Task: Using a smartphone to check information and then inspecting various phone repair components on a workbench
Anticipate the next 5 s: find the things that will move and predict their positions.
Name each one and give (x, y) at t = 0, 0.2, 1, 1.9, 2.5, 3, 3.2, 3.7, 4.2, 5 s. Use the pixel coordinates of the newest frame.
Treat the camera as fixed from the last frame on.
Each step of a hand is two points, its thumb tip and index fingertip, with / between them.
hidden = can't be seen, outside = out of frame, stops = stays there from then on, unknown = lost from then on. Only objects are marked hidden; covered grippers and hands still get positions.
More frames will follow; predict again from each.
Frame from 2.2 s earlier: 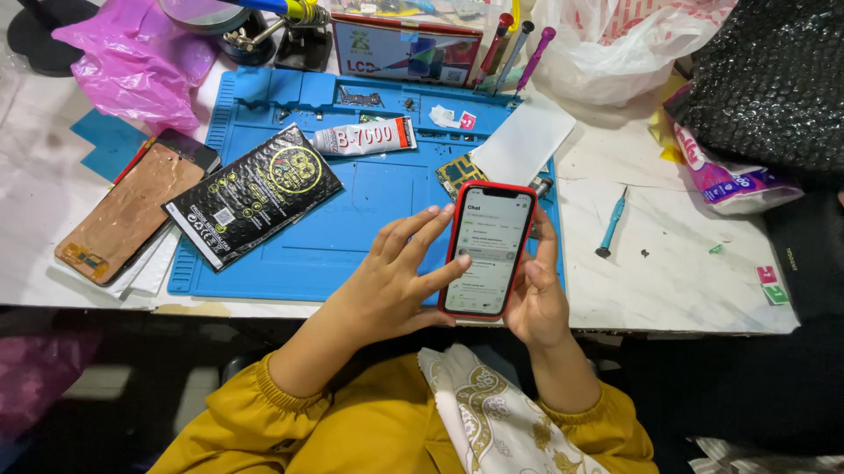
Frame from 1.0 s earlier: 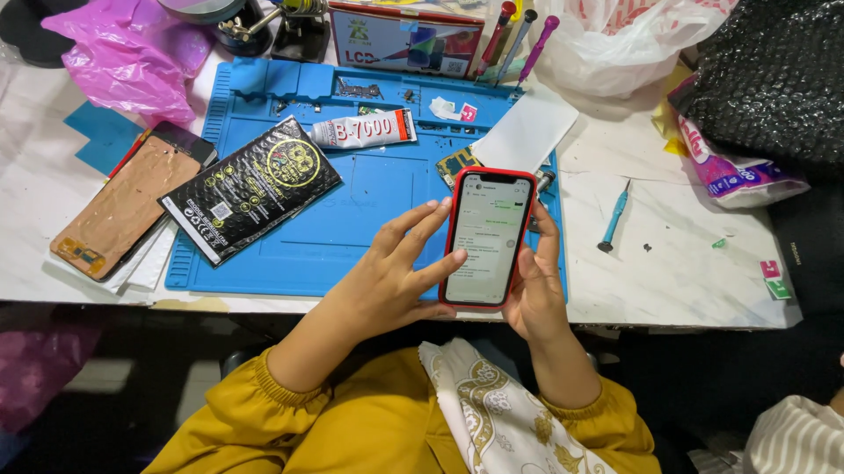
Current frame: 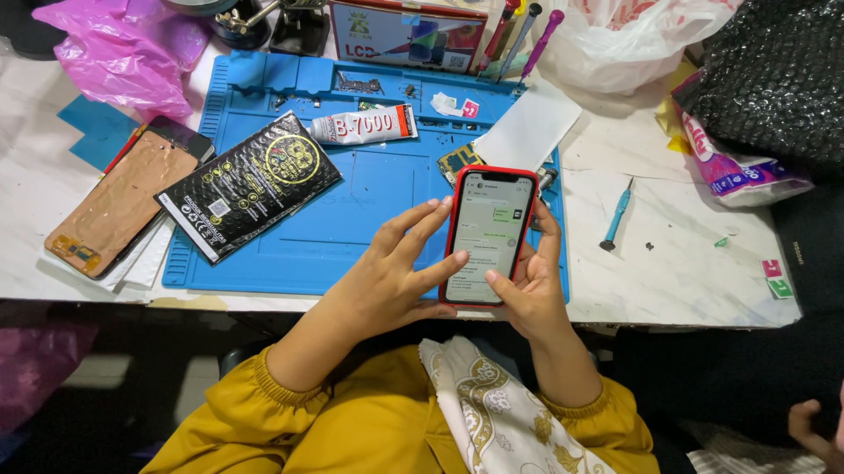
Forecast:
left hand: (464, 310)/(474, 255) (464, 310)/(474, 256) (465, 313)/(475, 255) (454, 319)/(468, 252) (454, 324)/(468, 257) (449, 310)/(462, 250) (451, 304)/(462, 247) (456, 297)/(463, 244) stops
right hand: (485, 273)/(541, 202) (487, 272)/(543, 200) (489, 275)/(540, 203) (493, 292)/(538, 193) (500, 284)/(545, 196) (491, 284)/(536, 192) stops

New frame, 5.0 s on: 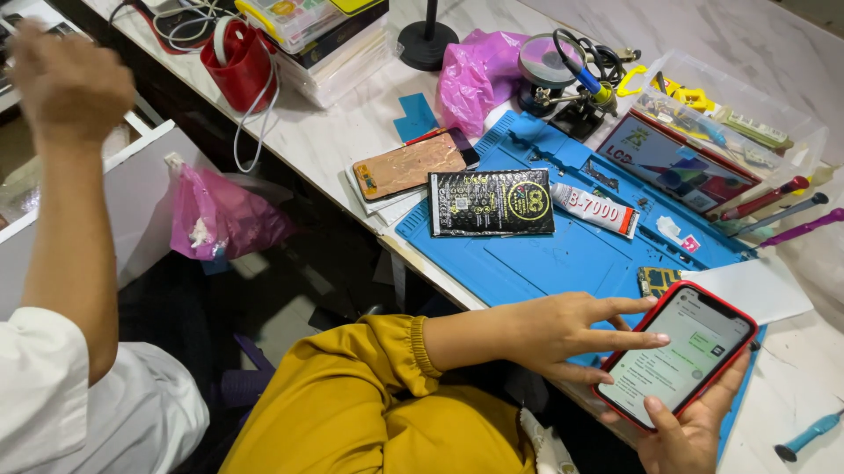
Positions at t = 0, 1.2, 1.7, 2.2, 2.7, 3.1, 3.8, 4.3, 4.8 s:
left hand: (613, 381)/(657, 343) (631, 378)/(638, 350) (617, 418)/(613, 385) (614, 416)/(608, 382) (618, 417)/(606, 383) (617, 417)/(607, 383) (623, 407)/(625, 379) (621, 404)/(622, 377) (621, 413)/(618, 385)
right hand: (647, 395)/(740, 345) (650, 406)/(754, 360) (658, 405)/(762, 362) (658, 404)/(761, 359) (659, 406)/(760, 361) (659, 406)/(758, 359) (655, 405)/(762, 360) (653, 405)/(759, 358) (651, 404)/(756, 355)

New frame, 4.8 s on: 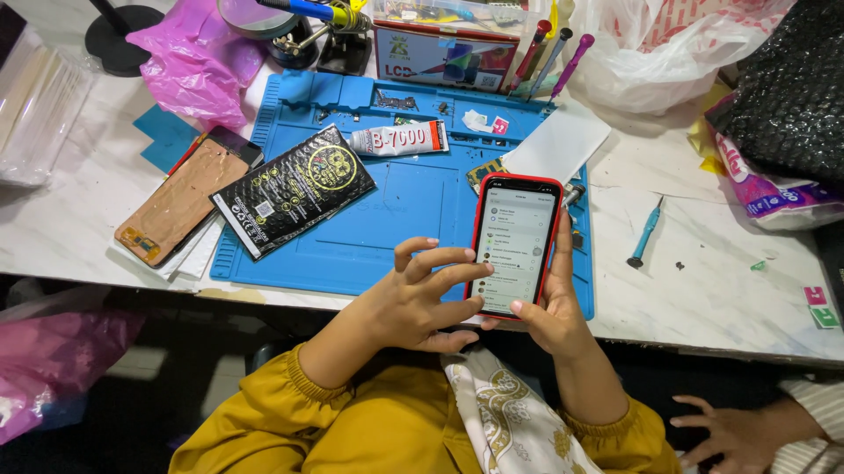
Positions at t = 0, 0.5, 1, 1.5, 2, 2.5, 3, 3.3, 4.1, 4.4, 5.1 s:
left hand: (482, 338)/(476, 309) (480, 329)/(483, 292) (482, 295)/(487, 235) (468, 284)/(486, 237) (472, 289)/(489, 241) (473, 293)/(491, 249) (473, 292)/(488, 256) (477, 288)/(488, 241) (477, 295)/(487, 255) (478, 303)/(489, 261) (479, 307)/(491, 253)

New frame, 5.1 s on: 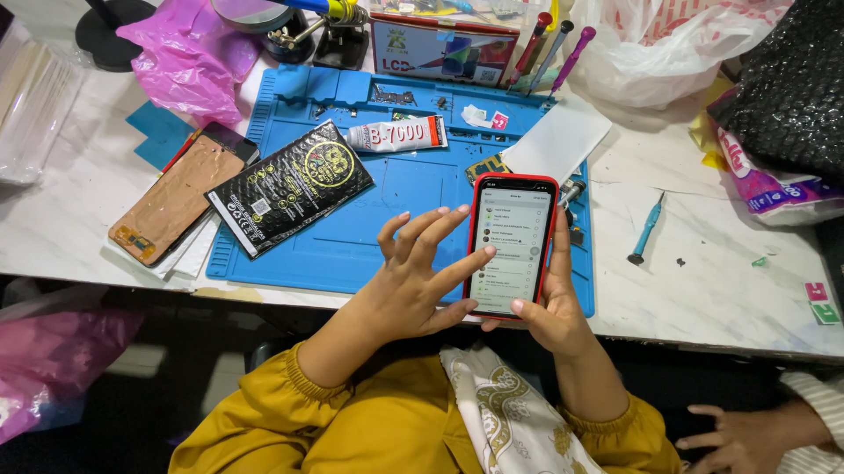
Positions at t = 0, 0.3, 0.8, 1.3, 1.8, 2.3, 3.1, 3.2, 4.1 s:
right hand: (514, 308)/(566, 215) (515, 309)/(568, 214) (512, 310)/(566, 214) (511, 309)/(567, 212) (506, 308)/(558, 214) (511, 304)/(548, 212) (510, 311)/(557, 218) (510, 312)/(557, 219) (508, 323)/(548, 223)

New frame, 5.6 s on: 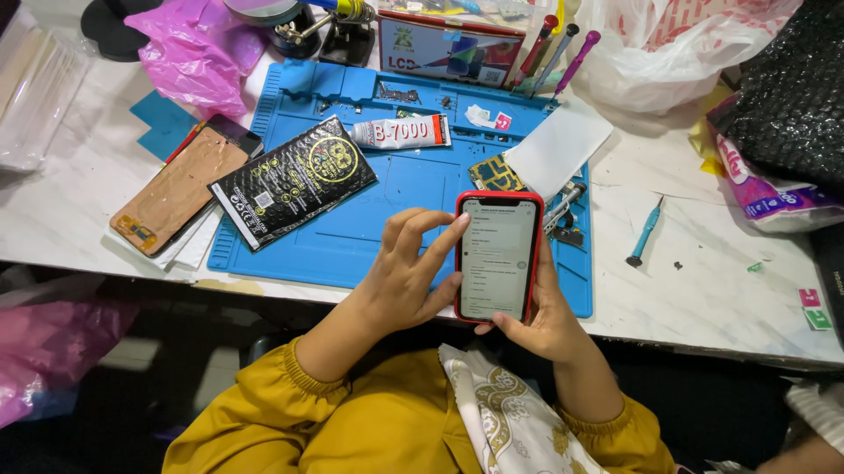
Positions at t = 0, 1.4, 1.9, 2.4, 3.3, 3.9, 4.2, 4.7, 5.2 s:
left hand: (458, 275)/(467, 218) (456, 277)/(463, 219) (463, 272)/(471, 217) (493, 309)/(492, 268) (462, 311)/(473, 256) (471, 296)/(475, 240) (470, 312)/(472, 275) (464, 284)/(457, 219) (468, 286)/(461, 219)

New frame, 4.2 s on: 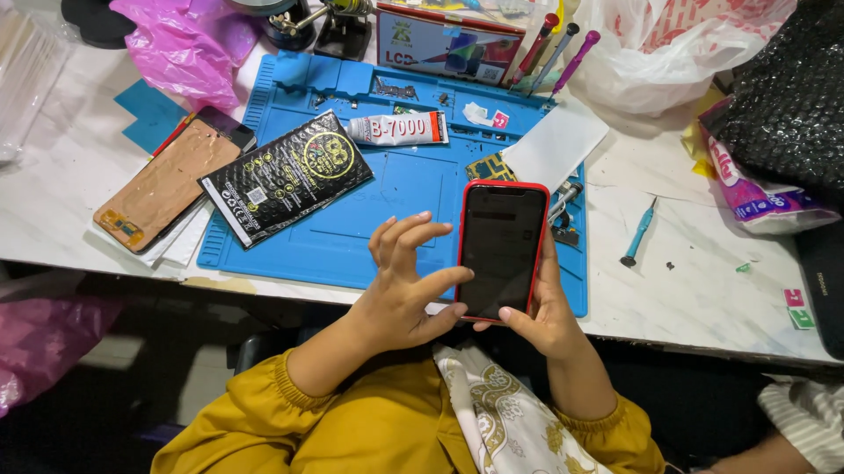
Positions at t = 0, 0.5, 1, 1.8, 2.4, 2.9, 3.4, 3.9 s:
left hand: (468, 311)/(470, 273) (463, 283)/(456, 216) (466, 284)/(461, 216) (468, 287)/(453, 212) (471, 301)/(475, 241) (469, 298)/(465, 231) (471, 298)/(473, 236) (468, 306)/(461, 227)

